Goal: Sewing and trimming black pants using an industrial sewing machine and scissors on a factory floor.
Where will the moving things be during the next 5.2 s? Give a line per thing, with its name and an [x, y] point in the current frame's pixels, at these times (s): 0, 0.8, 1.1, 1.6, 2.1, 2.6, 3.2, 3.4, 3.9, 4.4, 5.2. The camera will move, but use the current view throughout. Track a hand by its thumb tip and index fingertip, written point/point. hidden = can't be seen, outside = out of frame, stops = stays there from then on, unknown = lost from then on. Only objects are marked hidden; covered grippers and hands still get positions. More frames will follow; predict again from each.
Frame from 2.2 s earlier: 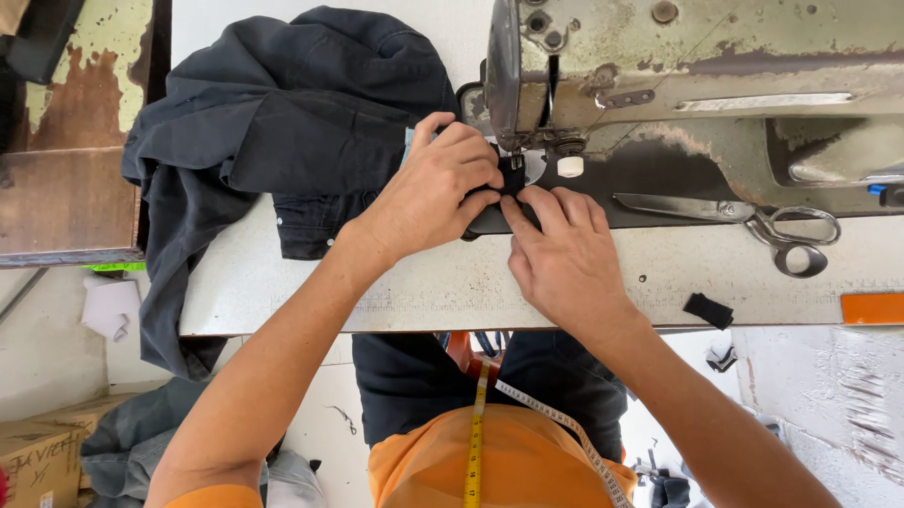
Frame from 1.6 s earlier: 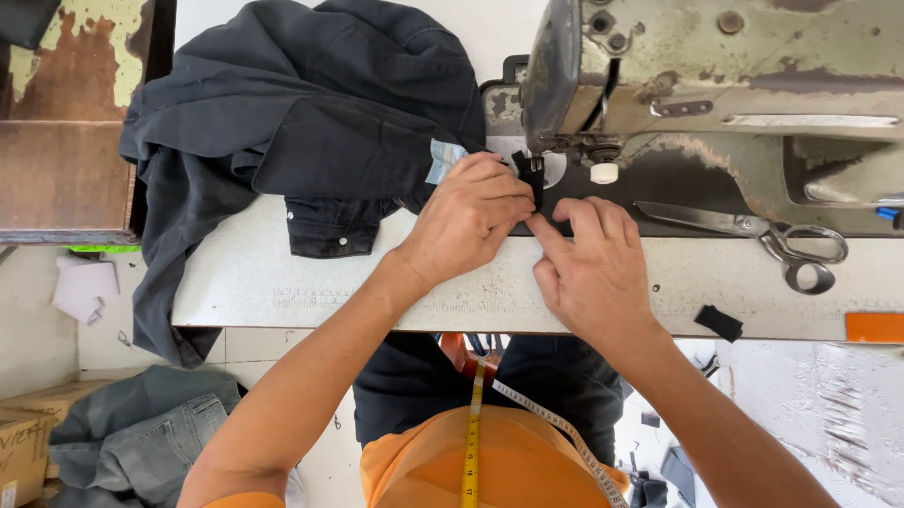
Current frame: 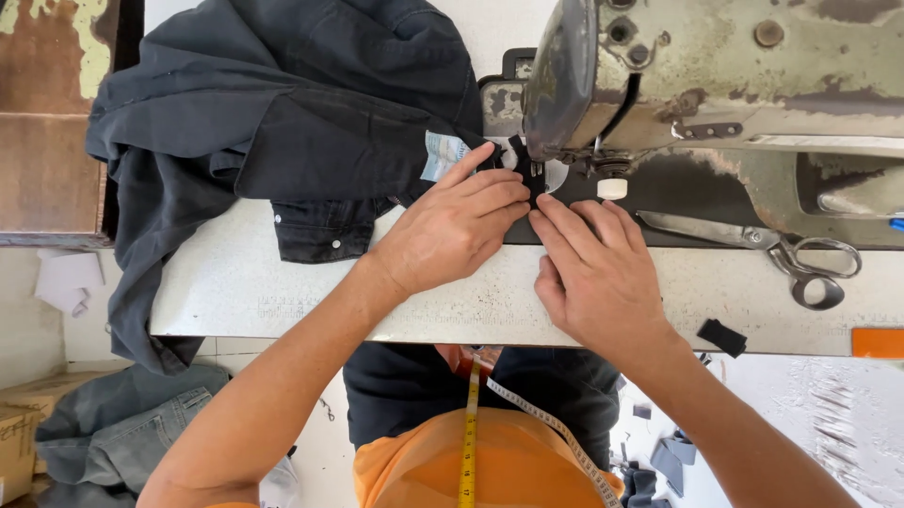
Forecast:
black pants: [290, 120] [279, 104] [276, 100] [283, 88] [276, 112] [219, 204] [198, 213] [197, 206] [160, 221] [139, 281] [124, 321]
large metal scissors: [767, 243] [767, 243] [767, 243] [767, 243] [767, 243] [705, 274] [477, 306] [445, 283] [585, 311] [721, 278] [721, 278]
left hand: [513, 219]/[526, 208] [511, 179]/[531, 176] [512, 189]/[532, 179] [524, 99]/[511, 102] [491, 111]/[471, 119] [404, 156]/[410, 173] [384, 149]/[389, 168] [387, 152]/[391, 161] [362, 193]/[361, 177] [244, 203]/[281, 196] outside

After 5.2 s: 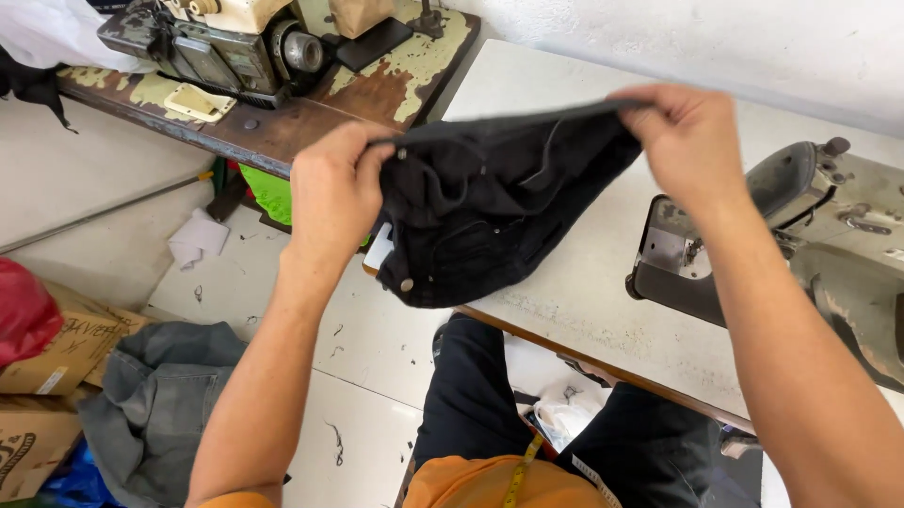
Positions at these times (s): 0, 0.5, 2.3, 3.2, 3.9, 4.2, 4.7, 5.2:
black pants: [487, 205] [474, 221] [563, 102] [549, 167] [554, 172] [559, 180] [550, 191] [551, 169]
left hand: [388, 148]/[392, 141] [435, 232]/[443, 217] [622, 107]/[626, 106] [643, 275]/[648, 262] [609, 256]/[648, 244] [655, 267]/[671, 270] [680, 279]/[672, 283] [681, 255]/[673, 256]
right hand: [629, 105]/[612, 91] [569, 234]/[548, 205] [627, 151]/[622, 154] [631, 262]/[621, 264] [652, 265]/[640, 264] [682, 279]/[671, 275] [718, 289]/[714, 285] [732, 267]/[729, 275]

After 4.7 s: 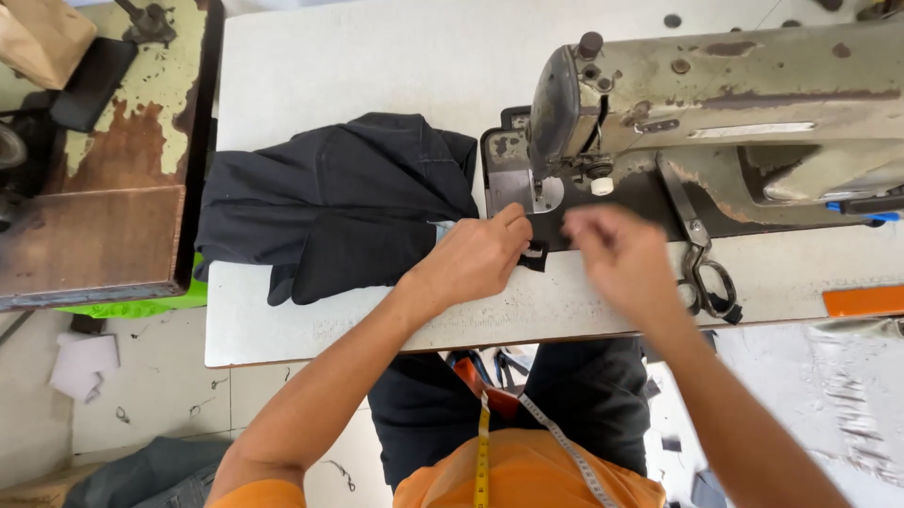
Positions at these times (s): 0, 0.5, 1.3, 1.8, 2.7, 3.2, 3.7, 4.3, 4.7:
black pants: [346, 209] [341, 176] [348, 205] [353, 203] [360, 210] [356, 216] stops
left hand: [523, 238]/[518, 244] [518, 205]/[513, 208] [525, 253]/[523, 260] [526, 218]/[529, 224] [529, 262]/[526, 241] [534, 246]/[537, 216] [533, 233]/[537, 234] [531, 210]/[536, 204] [533, 252]/[535, 248]
right hand: [566, 225]/[561, 222] [579, 182]/[581, 191] [546, 203]/[550, 207] [545, 238]/[546, 231] [535, 257]/[536, 232] [530, 261]/[544, 217] [528, 266]/[528, 260] [531, 268]/[531, 269] [527, 265]/[526, 263]

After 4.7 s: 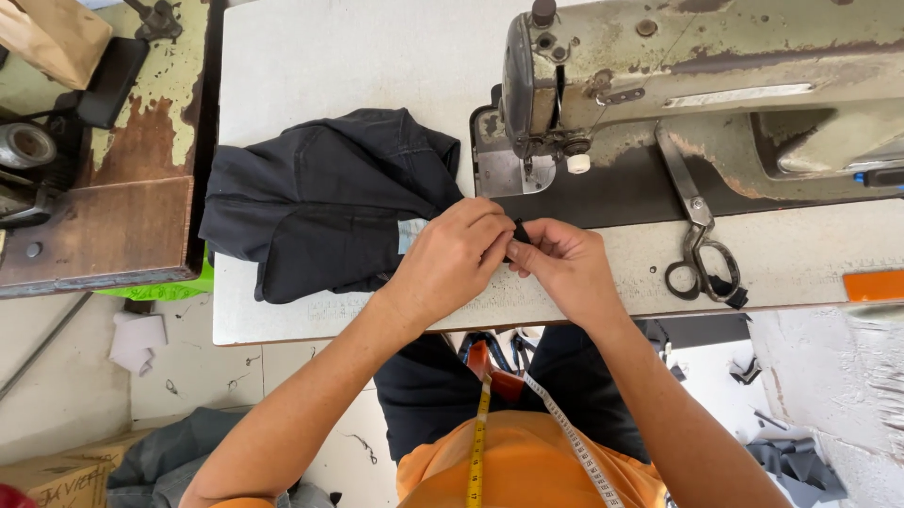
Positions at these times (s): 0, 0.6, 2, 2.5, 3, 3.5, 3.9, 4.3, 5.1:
black pants: [336, 202] [335, 206] [333, 208] [329, 209] [324, 211] stops
left hand: [509, 232]/[512, 228] [501, 244]/[498, 245] [463, 215]/[465, 216] [489, 229]/[491, 225] [493, 245]/[488, 240] [478, 242]/[480, 245] [490, 254]/[488, 245] [491, 260]/[491, 259] [495, 253]/[493, 254]
right hand: [507, 245]/[507, 243] [507, 258]/[505, 262] [513, 251]/[508, 252] [510, 247]/[507, 249] [508, 239]/[501, 237] [501, 252]/[492, 251] [503, 257]/[496, 254] [512, 247]/[503, 242] [508, 264]/[499, 255]

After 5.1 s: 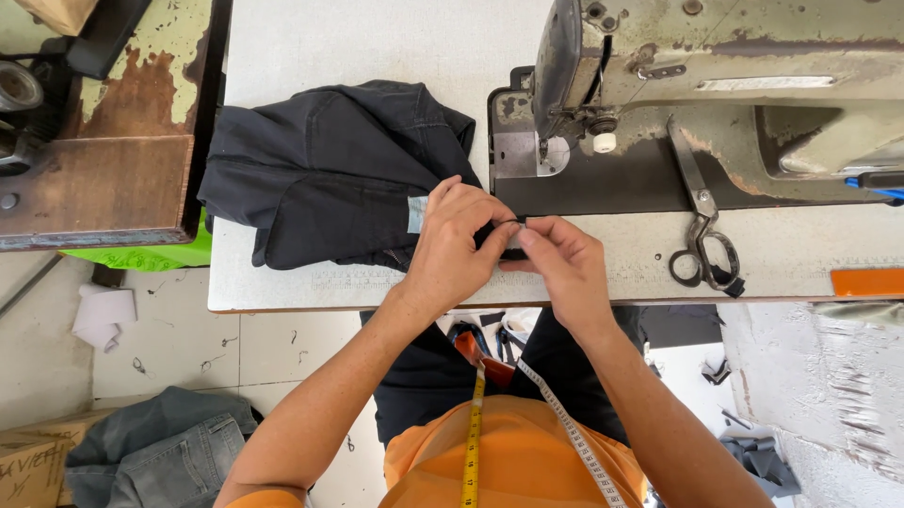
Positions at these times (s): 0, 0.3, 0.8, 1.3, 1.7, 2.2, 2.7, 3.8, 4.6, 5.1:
black pants: [339, 175] [338, 176] [345, 169] [349, 158] [348, 158] [352, 152] [373, 136] stops
left hand: [513, 225]/[511, 226] [514, 227]/[524, 218] [524, 204]/[530, 208] [537, 186]/[533, 192] [537, 186]/[530, 193] [536, 188]/[528, 174] [534, 172]/[529, 177] [529, 163]/[524, 174] [535, 169]/[528, 178] [534, 170]/[529, 178]
right hand: [523, 238]/[514, 229] [520, 242]/[516, 236] [529, 232]/[537, 215] [562, 173]/[578, 149] [586, 173]/[611, 178] [531, 243]/[533, 203] [534, 234]/[539, 197] [531, 238]/[536, 192] [537, 242]/[532, 215] [534, 242]/[534, 209]

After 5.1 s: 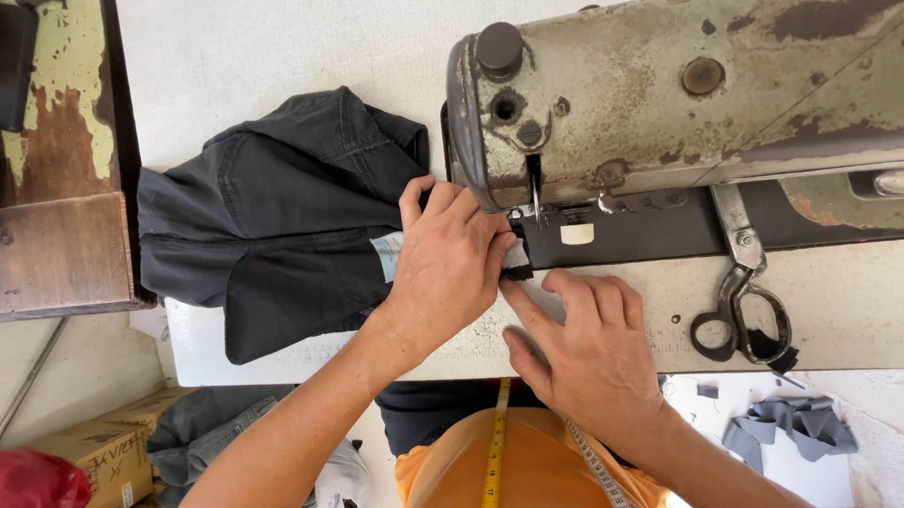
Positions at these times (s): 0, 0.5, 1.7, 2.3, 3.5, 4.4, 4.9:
black pants: [287, 223] [291, 222] [283, 213] [284, 214] [272, 225] [265, 200] [265, 203]
left hand: [506, 230]/[502, 237] [508, 229]/[503, 235] [495, 230]/[501, 234] [488, 226]/[490, 236] [487, 288]/[504, 254] [485, 237]/[506, 209] [501, 238]/[514, 216]
right hand: [510, 327]/[508, 285] [508, 328]/[511, 285] [494, 315]/[518, 251] [496, 317]/[518, 252] [491, 320]/[512, 252] [500, 290]/[520, 204] [593, 208]/[601, 174]

